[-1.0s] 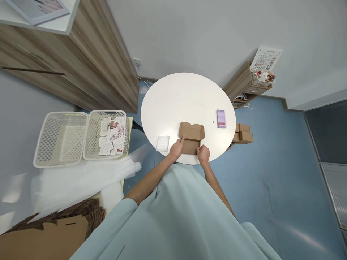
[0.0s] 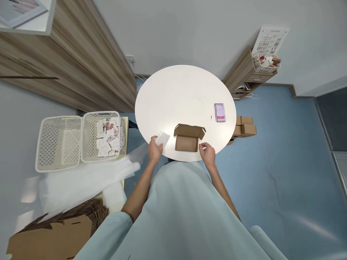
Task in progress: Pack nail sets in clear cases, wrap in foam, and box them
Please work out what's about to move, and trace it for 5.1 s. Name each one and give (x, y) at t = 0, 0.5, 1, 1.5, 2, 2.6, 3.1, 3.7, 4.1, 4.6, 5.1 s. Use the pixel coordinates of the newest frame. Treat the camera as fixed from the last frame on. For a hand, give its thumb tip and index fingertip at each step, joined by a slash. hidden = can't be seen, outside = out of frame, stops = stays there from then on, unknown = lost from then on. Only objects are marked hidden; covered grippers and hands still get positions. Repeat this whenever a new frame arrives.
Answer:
small brown cardboard box: (187, 141) (187, 141) (188, 137) (187, 137) (188, 139) (190, 130) (194, 130) (194, 132) (194, 134) (193, 133) (196, 136)
white foam-wrapped packet: (162, 139) (192, 147) (201, 139) (197, 140) (201, 136) (201, 136) hidden hidden hidden hidden hidden
left hand: (161, 144)/(158, 137) (183, 148)/(183, 141) (186, 141)/(185, 140) (184, 143)/(185, 138) (177, 139)/(173, 133) (183, 125)/(181, 117) (185, 133)/(185, 125) (184, 140)/(185, 132) (185, 144)/(186, 137) (185, 141)/(183, 136) (186, 137)/(186, 136)
right hand: (201, 145)/(200, 146) (193, 149)/(191, 140) (195, 143)/(192, 143) (191, 146)/(191, 147) (199, 143)/(200, 144) (202, 124)/(201, 120) (205, 135)/(203, 127) (207, 143)/(205, 136) (204, 144)/(202, 138) (205, 141)/(204, 136) (209, 138)/(206, 135)

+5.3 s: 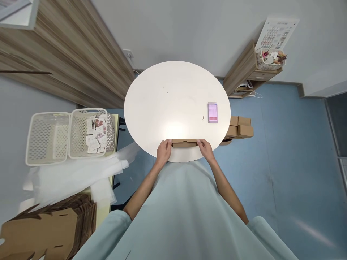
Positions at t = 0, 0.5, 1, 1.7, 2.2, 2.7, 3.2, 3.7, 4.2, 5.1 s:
small brown cardboard box: (184, 143) (185, 144) (185, 143) (185, 147) (205, 143) (238, 135) (238, 133) (239, 137) (237, 137) hidden
left hand: (171, 140)/(174, 141) (173, 143)/(173, 141) (175, 143)/(174, 144) (174, 151)/(175, 148) (194, 149)/(195, 145) (232, 144)/(230, 139) (235, 139)/(233, 137) (237, 138)/(233, 135) (242, 141)/(238, 140) (196, 145)/(196, 143)
right hand: (197, 140)/(195, 142) (196, 144)/(196, 144) (195, 143)/(195, 142) (195, 153)/(195, 151) (216, 151)/(215, 149) (250, 140)/(246, 139) (247, 135)/(243, 136) (244, 133)/(242, 134) (242, 133)/(239, 133) (217, 107)/(214, 105)

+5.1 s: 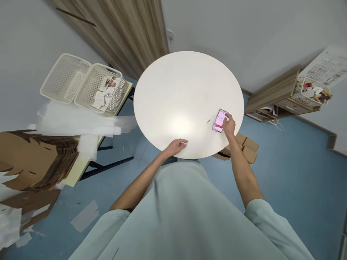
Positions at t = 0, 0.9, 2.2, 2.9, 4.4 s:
white card of purple press-on nails: hidden hidden (75, 95) (98, 118) (134, 114)
left hand: (186, 145)/(188, 142) (100, 131)/(107, 129) (46, 109)/(66, 113) (86, 118)/(95, 125) (129, 118)/(133, 114)
right hand: (226, 117)/(225, 114) (107, 95)/(112, 91) (78, 99)/(85, 101) (103, 117)/(114, 121) (138, 109)/(143, 115)

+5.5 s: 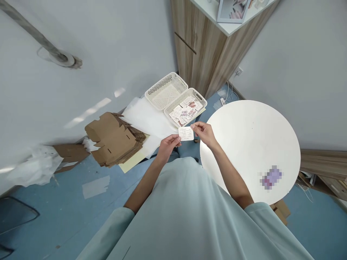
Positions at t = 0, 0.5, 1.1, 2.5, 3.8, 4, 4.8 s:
left hand: (182, 138)/(182, 138) (177, 129)/(180, 134) (178, 126)/(177, 123) (179, 127)/(179, 123) (177, 131)/(176, 129) (178, 131)/(177, 130) (181, 130)/(184, 133)
right hand: (191, 125)/(192, 129) (191, 123)/(191, 127) (190, 133)/(191, 134) (189, 133)/(191, 137) (186, 134)/(187, 138) (187, 135)/(188, 136) (194, 133)/(192, 133)

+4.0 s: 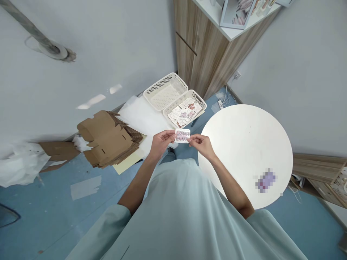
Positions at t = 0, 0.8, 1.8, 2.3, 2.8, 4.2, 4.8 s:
white card of purple press-on nails: (183, 136) (187, 136) (197, 139) (208, 144) (206, 151) hidden (201, 149)
left hand: (178, 135)/(177, 133) (182, 133)/(184, 137) (193, 139)/(193, 135) (204, 144)/(200, 143) (202, 150)/(201, 149) (153, 102)/(153, 101) (147, 105)/(147, 105)
right hand: (187, 138)/(188, 140) (195, 137)/(193, 137) (204, 145)/(202, 143) (213, 142)/(211, 144) (212, 149)/(211, 151) (179, 92)/(181, 91) (179, 93)/(181, 93)

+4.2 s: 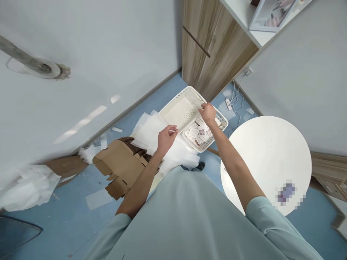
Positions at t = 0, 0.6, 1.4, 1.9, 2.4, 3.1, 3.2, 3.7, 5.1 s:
clear hinged plastic case: hidden (200, 110) (190, 109) (199, 147) (228, 170) (251, 189) (251, 190) (238, 189) (241, 183)
left hand: (178, 130)/(177, 128) (171, 134)/(170, 132) (168, 136)/(168, 134) (198, 152)/(192, 140) (232, 179)/(225, 161) (253, 199)/(247, 178) (253, 200)/(247, 179) (241, 200)/(234, 178) (242, 189)/(237, 172)
right hand: (200, 109)/(201, 107) (198, 109)/(199, 107) (192, 112)/(192, 112) (204, 153)/(203, 154) (231, 179)/(228, 175) (251, 201)/(250, 187) (253, 202)/(251, 188) (243, 200)/(239, 187) (246, 173)/(242, 171)

